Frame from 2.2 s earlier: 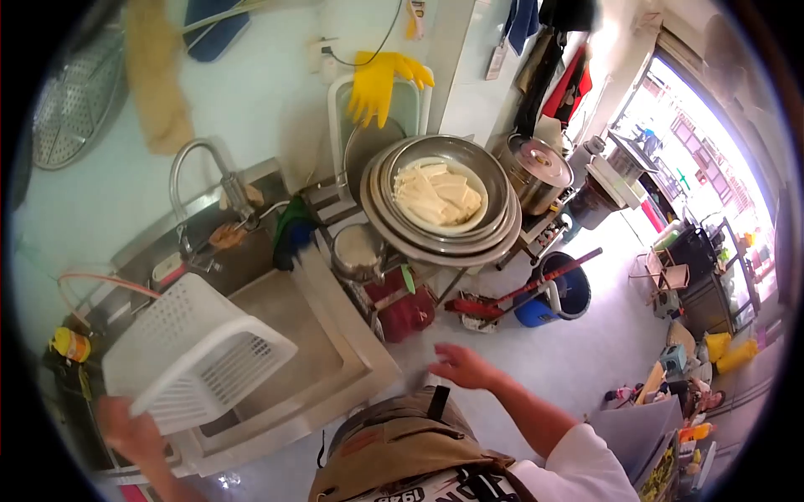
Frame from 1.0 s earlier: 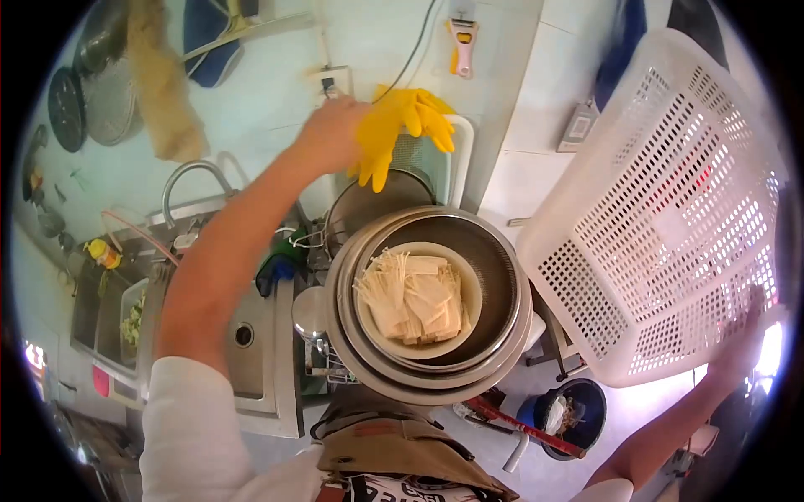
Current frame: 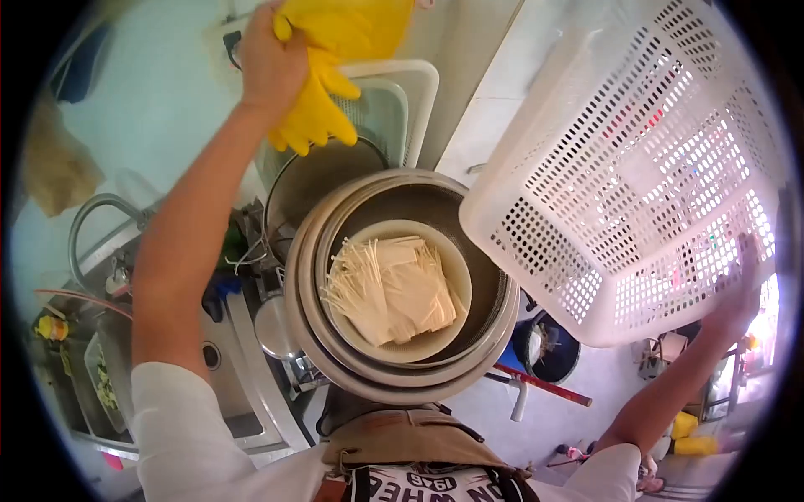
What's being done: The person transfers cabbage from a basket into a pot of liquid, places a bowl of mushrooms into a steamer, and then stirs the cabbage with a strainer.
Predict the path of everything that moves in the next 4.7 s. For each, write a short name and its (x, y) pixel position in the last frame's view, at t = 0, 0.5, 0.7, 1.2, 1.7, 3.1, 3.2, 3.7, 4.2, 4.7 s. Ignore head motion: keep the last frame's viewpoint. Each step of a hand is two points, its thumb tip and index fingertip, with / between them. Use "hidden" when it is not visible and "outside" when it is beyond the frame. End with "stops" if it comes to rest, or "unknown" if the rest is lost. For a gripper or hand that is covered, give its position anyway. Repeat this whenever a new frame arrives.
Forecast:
large white perforated plastic basket: (628, 169) (620, 173) (628, 173) (669, 128) (677, 21) (583, 2) (580, 4) (580, 15) (603, 1) outside
yellow rubber glove: (308, 107) (198, 187) (222, 200) (215, 133) (203, 175) (216, 272) (213, 270) (209, 252) (216, 253) (224, 284)
yellow rubber glove: (352, 25) (267, 92) (256, 166) (299, 150) (300, 184) (275, 240) (270, 247) (277, 204) (274, 207) (281, 236)
mint green plastic colander: (371, 119) (371, 119) (371, 119) (371, 119) (371, 119) (371, 119) (371, 119) (371, 119) (371, 119) (340, 131)
round metal mesh sieve: (320, 182) (320, 182) (320, 182) (320, 182) (320, 182) (333, 171) (334, 169) (326, 171) (334, 166) (334, 166)
left hand: (298, 23)/(292, 11) (241, 64)/(215, 71) (260, 128)/(226, 120) (304, 87)/(304, 78) (306, 128)/(306, 116) (281, 217)/(267, 209) (283, 209)/(274, 201) (273, 189)/(260, 181) (278, 186)/(257, 174) (280, 209)/(261, 188)

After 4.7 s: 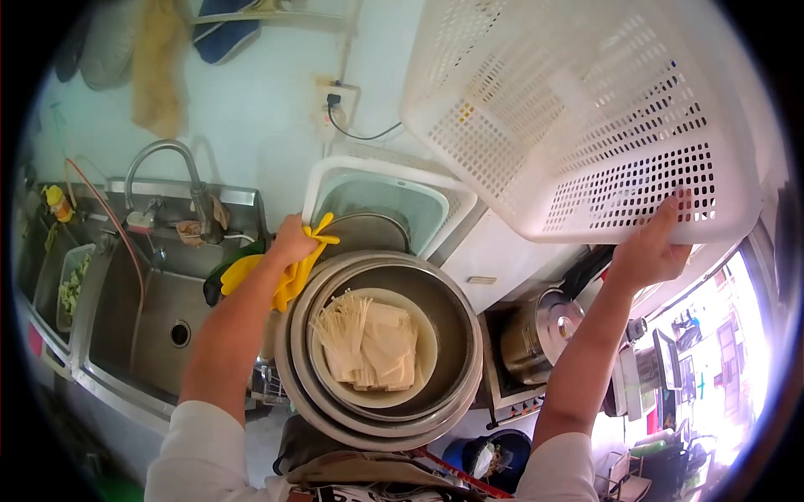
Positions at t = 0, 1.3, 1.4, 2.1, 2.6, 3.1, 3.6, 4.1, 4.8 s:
large white perforated plastic basket: (578, 113) (603, 188) (613, 193) (591, 206) (569, 198) (571, 203) (595, 209) (579, 243) (492, 197)
yellow rubber glove: (241, 272) (237, 247) (231, 237) (226, 286) (254, 358) (215, 259) (223, 264) (233, 386) (233, 386)
yellow rubber glove: (301, 264) (319, 249) (317, 242) (296, 287) (280, 304) (259, 307) (269, 270) (254, 265) hidden
mint green plastic colander: (379, 207) (382, 195) (384, 190) (359, 209) (360, 196) (365, 191) (379, 188) (399, 178) (121, 158)
round metal mesh sieve: (364, 235) (364, 235) (368, 228) (352, 239) (342, 236) (355, 232) (359, 227) (344, 202) (92, 205)
left hand: (313, 241)/(305, 219) (334, 220)/(324, 192) (337, 211)/(328, 182) (308, 244)/(292, 210) (291, 278)/(282, 271) (306, 234)/(306, 224) (327, 213)/(324, 199) (335, 185)/(331, 169) unknown
right hand: (672, 199)/(681, 194) (672, 272)/(678, 268) (682, 281)/(686, 277) (661, 279)/(663, 275) (645, 265)/(648, 268) (648, 272)/(654, 270) (665, 289)/(670, 286) (664, 300)/(672, 296) (569, 249)/(579, 237)

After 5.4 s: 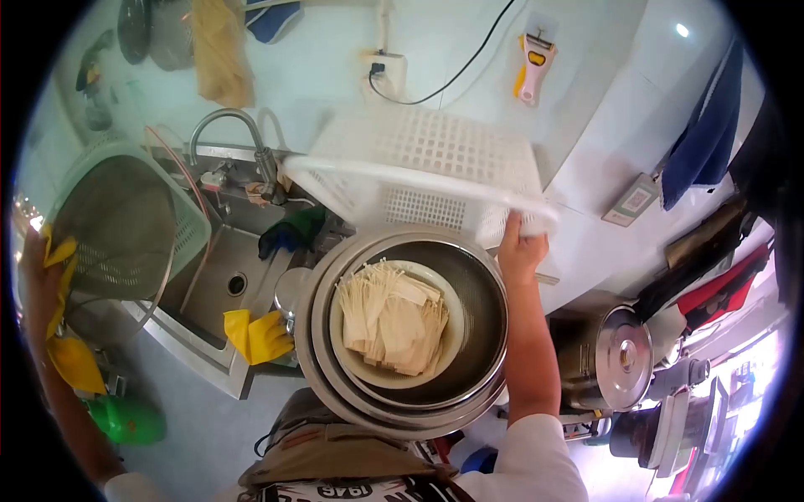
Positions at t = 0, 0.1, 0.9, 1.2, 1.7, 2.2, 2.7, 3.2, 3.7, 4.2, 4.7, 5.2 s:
large white perforated plastic basket: (421, 176) (442, 194) (450, 159) stops
yellow rubber glove: (256, 335) (256, 335) (256, 335) (256, 335) (256, 335) (256, 335) (256, 335) (256, 335) (256, 335) (256, 335) (257, 331) (323, 105)
yellow rubber glove: (65, 339) (70, 333) (165, 235) (267, 248) (324, 226) (271, 232) (223, 173) (360, 228) (320, 112) (221, 338) (224, 361) (259, 162)
mint green plastic colander: (132, 213) (139, 213) (349, 101) (441, 143) (465, 163) (449, 174) stops
round metal mesh sieve: (113, 238) (122, 237) (314, 138) (417, 195) (441, 197) (449, 221) (438, 183) (469, 218) (439, 210) (387, 204) (404, 215) (434, 210)
left hand: (42, 265)/(38, 232) (49, 261)/(48, 229) (197, 127)/(196, 99) (338, 172)/(344, 155) (402, 164)/(403, 155) (360, 176)/(360, 165) (324, 98)/(346, 87) (422, 193)/(426, 188) (358, 62)/(361, 49) (242, 324)/(234, 298) (238, 332)/(233, 315) (270, 70)/(284, 46)
right hand: (509, 214)/(516, 209) (507, 222)/(513, 220) (526, 269)/(531, 270) (526, 293)/(527, 292) (510, 284)/(514, 290) (511, 379)/(495, 377) (495, 406)/(475, 395) (488, 413)/(472, 400) (489, 413)/(476, 404) (422, 206)/(434, 182) (440, 185)/(461, 175) (373, 233)/(379, 217)

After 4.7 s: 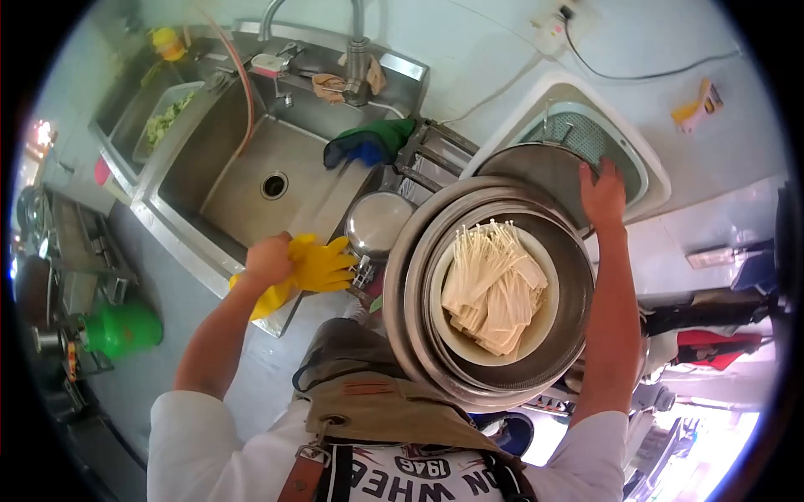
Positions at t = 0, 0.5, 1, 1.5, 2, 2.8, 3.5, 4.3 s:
yellow rubber glove: (317, 264) (686, 121) (656, 140) (655, 140) (664, 143) (612, 136) (587, 144) (596, 149)
yellow rubber glove: (266, 296) (534, 61) (609, 154) (566, 148) (618, 236) (652, 169) (644, 181) (651, 175)
round metal mesh sieve: (534, 176) (596, 202) stops
left hand: (291, 262)/(286, 239) (651, 10)/outside (659, 113)/(637, 104) (631, 118)/(611, 97) (669, 142)/(648, 127) (591, 173)/(607, 149) (487, 193)/(501, 158) (208, 296)/(227, 296)
right hand: (586, 164)/(603, 161) (623, 262)/(625, 240) (641, 326)/(633, 318) (648, 254)/(635, 247) (670, 242)/(673, 221) (664, 129)/(670, 135) (660, 138)/(668, 143) (371, 424)/(371, 435)

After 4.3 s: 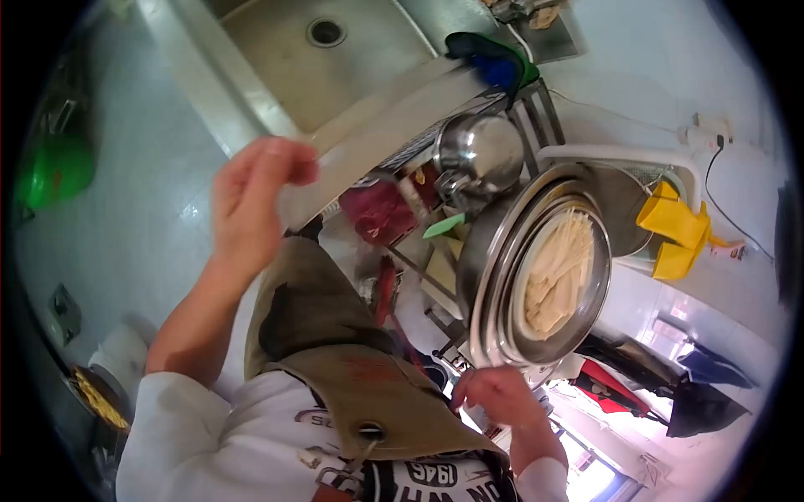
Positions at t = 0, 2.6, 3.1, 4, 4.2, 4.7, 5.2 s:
small metal peeler: hidden hidden (358, 34) outside outside hidden hidden

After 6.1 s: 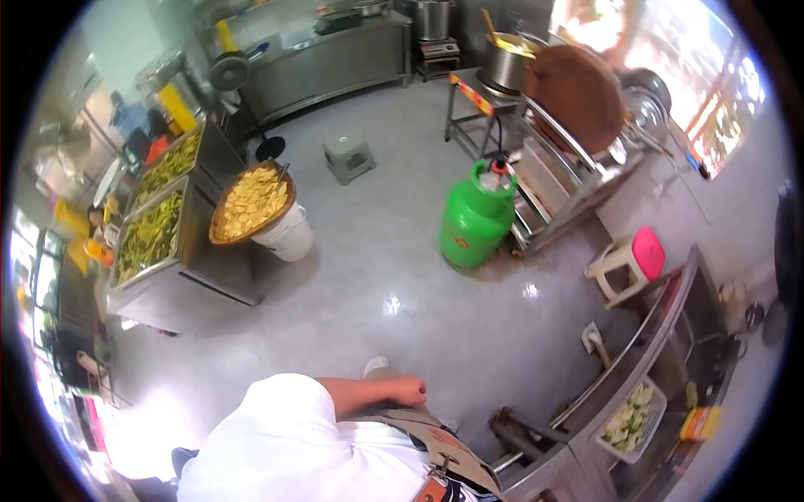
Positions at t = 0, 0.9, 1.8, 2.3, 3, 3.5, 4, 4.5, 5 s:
wooden-handled mesh strainer: (489, 28) (489, 28) (489, 28) (500, 25) (514, 12) outside (508, 9) (509, 16) (509, 5)
left hand: (421, 400)/(420, 398) (330, 232)/(325, 229) (368, 86)/(367, 88) (390, 75)/(388, 75) (406, 69)/(405, 67) (406, 64)/(405, 61) (409, 65)/(408, 64) (406, 71)/(405, 71) (472, 72)/(471, 72)
right hand: (591, 495)/(595, 493) (446, 264)/(453, 275) (492, 37)/(499, 41) (499, 14)/(504, 15) outside outside outside outside outside

